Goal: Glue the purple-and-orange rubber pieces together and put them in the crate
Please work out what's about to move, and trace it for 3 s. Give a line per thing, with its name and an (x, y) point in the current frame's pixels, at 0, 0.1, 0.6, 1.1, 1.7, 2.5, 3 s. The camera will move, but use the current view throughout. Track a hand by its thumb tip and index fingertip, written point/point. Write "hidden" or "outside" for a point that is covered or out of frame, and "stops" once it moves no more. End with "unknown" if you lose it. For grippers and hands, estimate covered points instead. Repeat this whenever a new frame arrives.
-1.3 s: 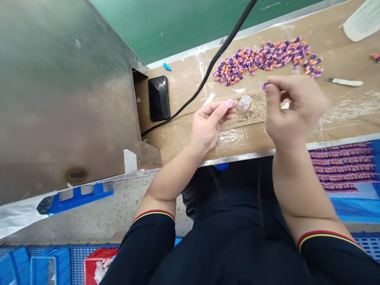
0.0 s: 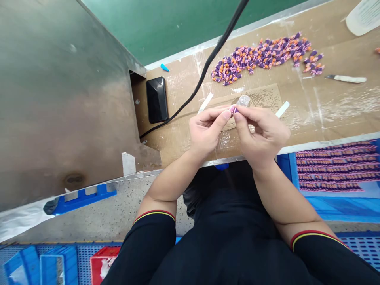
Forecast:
left hand: (232, 111)/(232, 112) (233, 112)/(231, 113) (235, 113)/(233, 114) (233, 115)/(232, 116) (234, 114)/(232, 115) (225, 108)/(233, 107) (225, 103)/(229, 102)
right hand: (235, 114)/(229, 110) (235, 115)/(230, 110) (236, 114)/(230, 110) (233, 117)/(229, 112) (234, 117)/(229, 111) (241, 115)/(235, 108) (293, 120)/(292, 122)

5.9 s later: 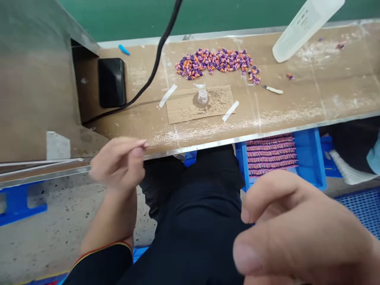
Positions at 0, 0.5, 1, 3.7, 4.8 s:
pile of purple-and-orange rubber pieces: (217, 62) (217, 62) (211, 64) (200, 58) (200, 58)
purple-and-orange rubber piece: hidden hidden hidden (214, 69) (203, 93)
left hand: (145, 151)/(149, 144) (21, 205)/(42, 203) (4, 216)/(10, 201) outside (188, 83)/(189, 87)

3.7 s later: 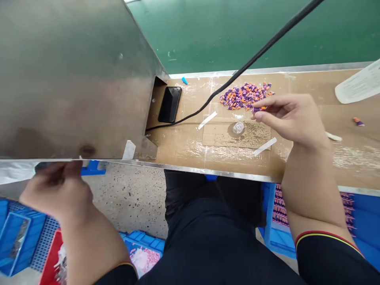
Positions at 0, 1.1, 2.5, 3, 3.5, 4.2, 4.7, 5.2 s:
purple-and-orange rubber piece: (256, 110) (240, 124) (231, 121) (235, 116) stops
left hand: (82, 152)/(79, 159) (229, 115)/(228, 116) (235, 122)/(229, 123) (226, 112)/(228, 115) (225, 114)/(229, 119) (228, 117)/(230, 121) (229, 121)/(230, 122) (229, 126)/(234, 113)
right hand: (255, 113)/(253, 110) (243, 126)/(241, 129) (230, 121)/(231, 121) (233, 118)/(233, 116) (230, 119)/(228, 119) (229, 120)/(227, 123) (229, 120)/(228, 122) (229, 120)/(229, 119)

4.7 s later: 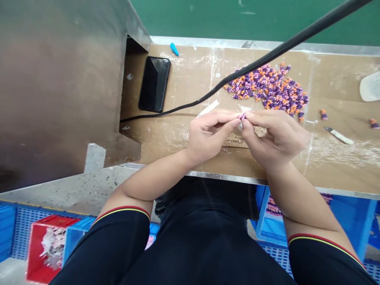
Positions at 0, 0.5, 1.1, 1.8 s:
left hand: (245, 123)/(242, 122) (243, 129)/(249, 110) (236, 134)/(248, 109) (225, 123)/(239, 92)
right hand: (241, 119)/(240, 122) (241, 118)/(240, 117) (241, 117)/(238, 117) (289, 153)/(283, 156)

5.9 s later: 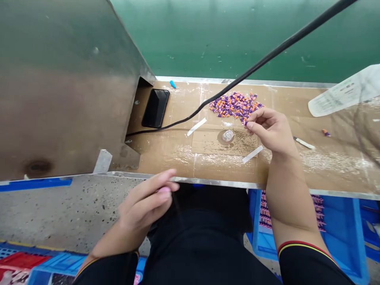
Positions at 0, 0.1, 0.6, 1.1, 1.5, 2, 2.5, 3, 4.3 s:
purple-and-orange rubber piece: (245, 123) (242, 125) (232, 132) (231, 132) (232, 130) (229, 126) (228, 123) (221, 126) (225, 126)
small pink rubber piece: (164, 191) (198, 167) (218, 126) (219, 129) (220, 125) (221, 122) (220, 123) (217, 123) (222, 125)
left hand: (175, 189)/(175, 191) (195, 173)/(201, 173) (220, 128)/(225, 122) (219, 129)/(225, 128) (222, 127)/(224, 121) (219, 131)/(226, 124) (219, 124)/(221, 123) (216, 122)/(220, 126) (220, 135)/(227, 124)
right hand: (243, 125)/(246, 124) (240, 127)/(241, 125) (234, 134)/(230, 136) (233, 134)/(230, 135) (233, 132)/(232, 135) (228, 124)/(230, 125) (227, 125)/(228, 123) (220, 127)/(218, 126) (223, 128)/(222, 128)

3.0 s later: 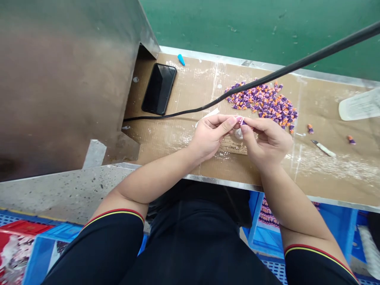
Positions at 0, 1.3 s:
left hand: (240, 119)/(240, 122) (241, 135)/(251, 121)

